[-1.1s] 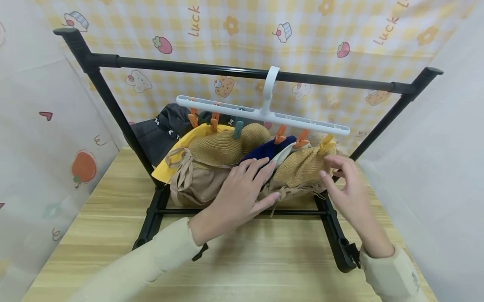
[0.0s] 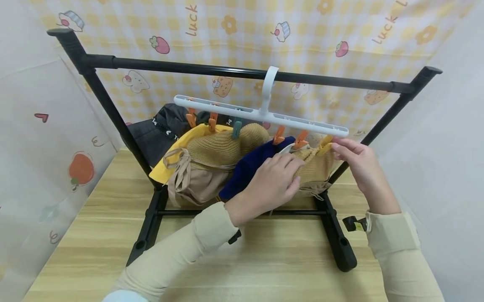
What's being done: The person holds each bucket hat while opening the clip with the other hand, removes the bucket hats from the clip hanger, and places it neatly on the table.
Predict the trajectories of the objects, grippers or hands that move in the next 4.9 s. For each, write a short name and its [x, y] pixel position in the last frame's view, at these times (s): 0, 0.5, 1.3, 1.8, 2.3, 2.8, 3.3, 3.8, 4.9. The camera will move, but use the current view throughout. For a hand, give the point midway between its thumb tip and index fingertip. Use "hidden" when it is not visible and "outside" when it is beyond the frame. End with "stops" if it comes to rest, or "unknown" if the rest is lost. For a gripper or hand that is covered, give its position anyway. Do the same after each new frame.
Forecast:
white clip hanger: [262, 116] [260, 115] [243, 116] [238, 115] stops
straw hat with beige bow: [312, 169] [309, 179] [288, 193] [287, 199] [288, 199] [289, 200] stops
left hand: [300, 170] [295, 168] [276, 174] [277, 178] [278, 180] [276, 182] [272, 182] stops
right hand: [330, 144] [322, 154] [293, 172] [292, 173] [292, 173] [291, 173] [287, 172] stops

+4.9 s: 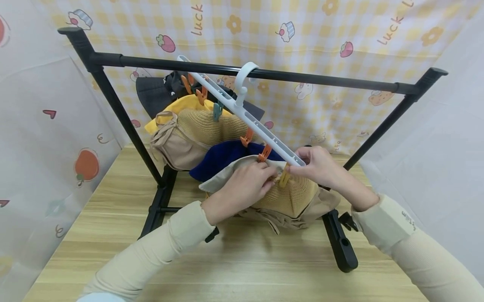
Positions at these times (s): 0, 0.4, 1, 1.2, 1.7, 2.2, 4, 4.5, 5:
straw hat with beige bow: [290, 201] [289, 201] [288, 206] [287, 206] [280, 206] [257, 206] [97, 214] [73, 208] [58, 205]
left hand: [272, 182] [272, 182] [270, 191] [269, 191] [259, 193] [232, 194] [40, 196] unknown
right hand: [290, 169] [290, 169] [294, 168] [295, 168] [301, 165] [305, 162] [309, 158] stops

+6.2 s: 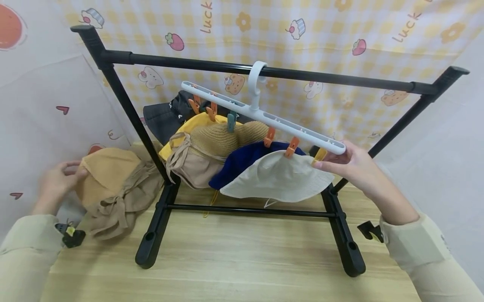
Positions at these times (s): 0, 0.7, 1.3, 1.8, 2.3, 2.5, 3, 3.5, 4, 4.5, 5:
straw hat with beige bow: [115, 188] [129, 187] [131, 191] [129, 192] [117, 191] stops
white bucket hat: [278, 178] [278, 178] [278, 178] [278, 178] [278, 178] [278, 178] [278, 178] [285, 181] stops
left hand: [77, 167] [114, 190] [123, 190] [125, 187] unknown
right hand: [320, 158] [318, 159] [320, 159] [320, 161] [321, 163] [321, 164] [321, 163] [322, 162] [323, 156] [342, 161] [328, 178]

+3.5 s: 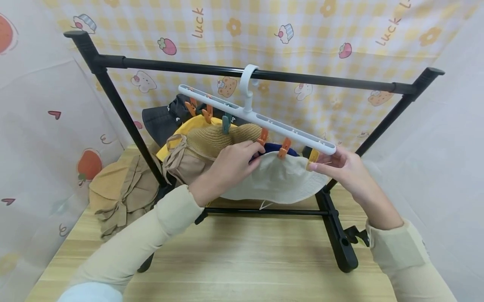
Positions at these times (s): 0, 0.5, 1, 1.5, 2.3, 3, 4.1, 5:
right hand: [312, 161] [313, 156] [330, 161] [316, 177] [292, 155] [291, 141] [290, 141] [283, 143]

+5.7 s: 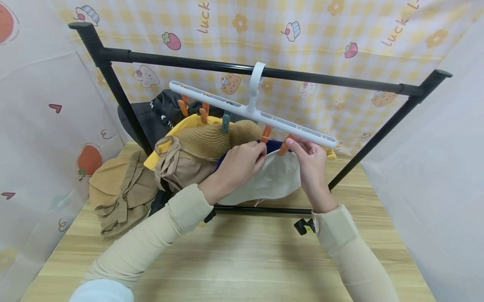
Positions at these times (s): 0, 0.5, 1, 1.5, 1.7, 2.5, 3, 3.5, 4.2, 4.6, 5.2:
white bucket hat: [270, 179] [265, 181] [260, 185] [249, 186] [235, 185] [185, 194] [139, 196] [108, 239] [104, 247] [103, 256] [106, 255]
left hand: [263, 157] [259, 159] [253, 163] [236, 163] [225, 163] [158, 181] [87, 203] [58, 233] [78, 226] [84, 225] [89, 220]

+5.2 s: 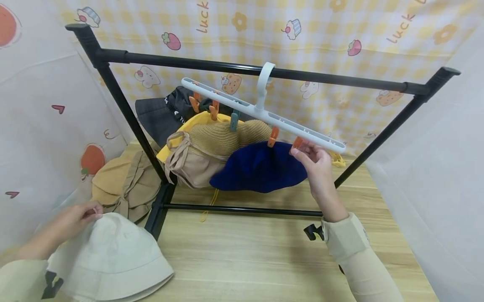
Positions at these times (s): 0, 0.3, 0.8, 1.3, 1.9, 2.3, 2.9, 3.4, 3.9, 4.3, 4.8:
white clip hanger: [260, 113] [261, 113] [260, 113] [260, 113] [260, 113] [260, 113] [264, 115] [269, 117] stops
white bucket hat: [112, 258] [112, 257] [100, 246] stops
navy blue bucket hat: [260, 168] [260, 168] [260, 168] [260, 168] [260, 168] [260, 168] [270, 170] [274, 173] [272, 176] [269, 178] [265, 179]
left hand: [95, 219] [97, 219] [112, 202] [186, 170] [244, 144] [258, 143] [263, 146] [266, 147] stops
right hand: [294, 146] [294, 146] [294, 146] [294, 146] [294, 146] [295, 145] [305, 142] [307, 148] [292, 166] [287, 162] [283, 145]

